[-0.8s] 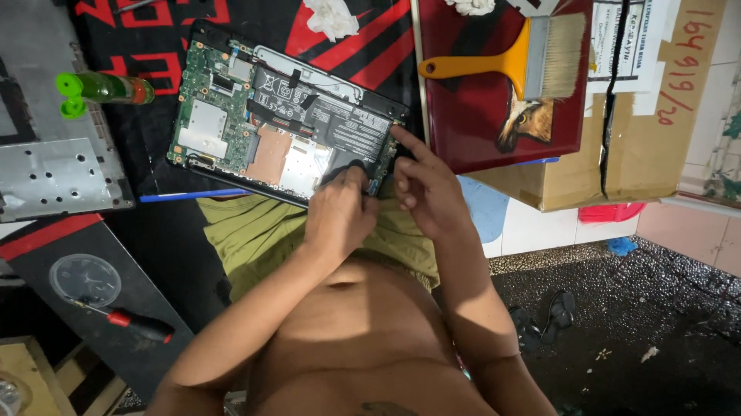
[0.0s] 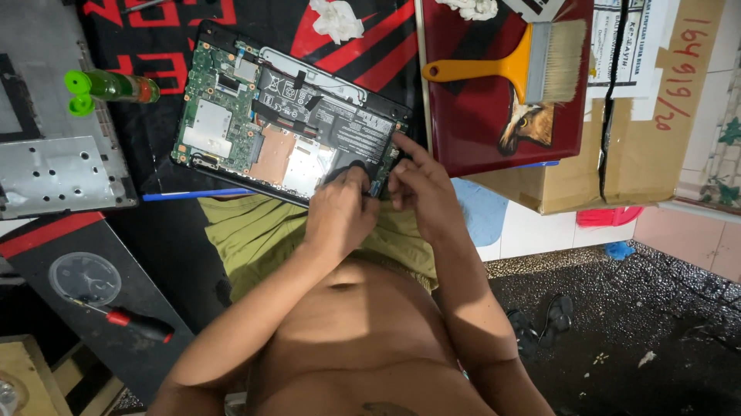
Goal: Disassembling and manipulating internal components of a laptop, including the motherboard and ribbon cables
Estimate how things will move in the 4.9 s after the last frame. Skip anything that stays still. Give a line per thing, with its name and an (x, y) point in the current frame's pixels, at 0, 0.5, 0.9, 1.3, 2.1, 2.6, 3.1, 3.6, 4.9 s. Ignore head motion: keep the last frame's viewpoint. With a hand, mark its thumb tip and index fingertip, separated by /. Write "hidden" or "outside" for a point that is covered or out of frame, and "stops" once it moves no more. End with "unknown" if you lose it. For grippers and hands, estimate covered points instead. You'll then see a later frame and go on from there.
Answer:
right hand: (401, 168)/(396, 135) (403, 166)/(398, 138) (395, 183)/(393, 151) (392, 187)/(388, 159) (384, 158)/(390, 150) (388, 158)/(391, 150) (388, 159)/(390, 150) (392, 159)/(395, 139) (399, 184)/(388, 158)

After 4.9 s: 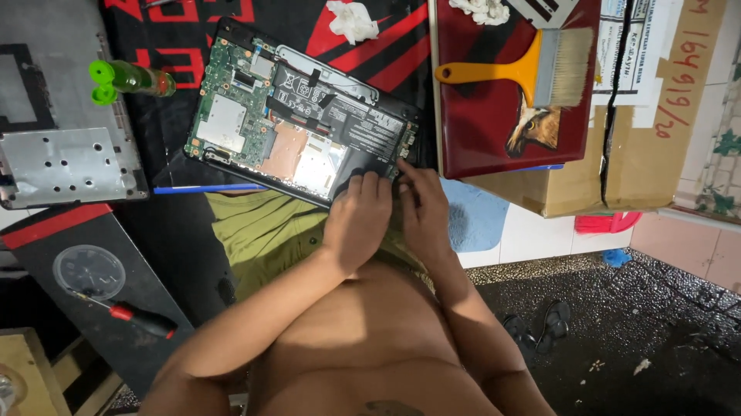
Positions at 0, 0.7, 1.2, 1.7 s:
left hand: (382, 197)/(379, 189) (374, 196)/(370, 199) (370, 203)/(368, 202) (369, 205)/(376, 200)

